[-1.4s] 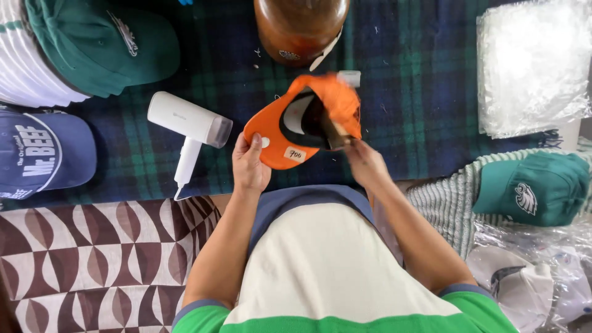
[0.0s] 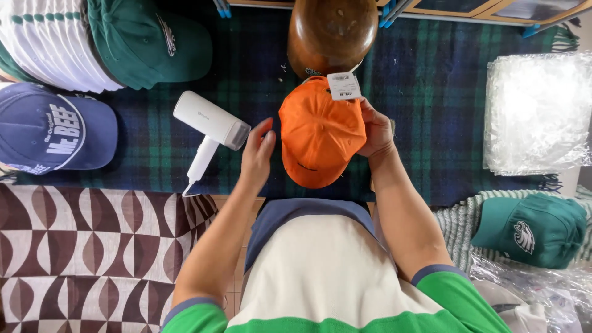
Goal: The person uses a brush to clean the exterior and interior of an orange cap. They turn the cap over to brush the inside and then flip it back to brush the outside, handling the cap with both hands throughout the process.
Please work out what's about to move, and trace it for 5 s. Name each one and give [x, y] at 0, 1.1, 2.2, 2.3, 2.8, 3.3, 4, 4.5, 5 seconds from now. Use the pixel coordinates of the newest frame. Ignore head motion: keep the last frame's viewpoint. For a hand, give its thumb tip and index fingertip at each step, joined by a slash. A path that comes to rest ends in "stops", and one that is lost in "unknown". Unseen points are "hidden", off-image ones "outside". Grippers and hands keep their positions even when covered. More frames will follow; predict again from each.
white cardboard cap insert: [351, 74] [351, 74] [324, 135] [323, 134] [319, 132] [326, 123] stops
left hand: [273, 135]/[270, 122] [296, 158]/[295, 152] [301, 157]/[293, 149] [298, 160]/[269, 140] [305, 119]/[305, 124] [312, 114]/[313, 120] [317, 103]/[318, 110] stops
right hand: [360, 120]/[355, 100] [368, 84]/[366, 79] [334, 129]/[336, 132] [332, 125]/[331, 122] [328, 116]/[333, 121] [323, 157]/[332, 146] [312, 154]/[321, 153] [298, 159]/[300, 153] [301, 161]/[295, 148]

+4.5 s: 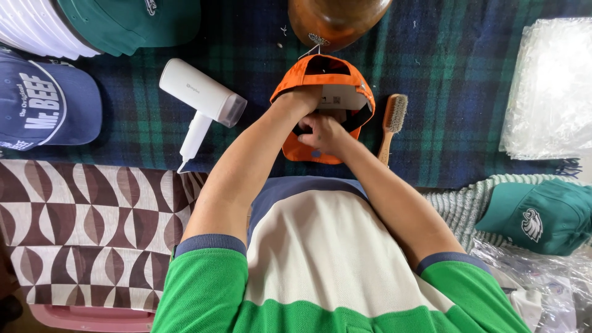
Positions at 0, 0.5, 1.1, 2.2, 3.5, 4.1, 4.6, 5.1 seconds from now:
orange baseball cap: [322, 107] [322, 110] [323, 109] [337, 106] [326, 110] stops
white cardboard cap insert: [335, 99] [333, 101] [332, 101] [348, 97] [327, 117] [327, 114] [328, 117] [322, 120]
left hand: [323, 73]/[323, 80] [323, 76]/[325, 79] [334, 80]/[335, 81] [342, 91]/[341, 98] [319, 127]/[308, 112] [314, 120]/[306, 116] [326, 123]/[311, 111] [309, 119]/[307, 121]
right hand: [298, 138]/[301, 131] [303, 140]/[296, 127] [311, 137]/[333, 131] [358, 116]/[363, 120] [344, 112]/[347, 109] [331, 124]/[347, 100] [336, 118]/[351, 104] [326, 143]/[334, 124]

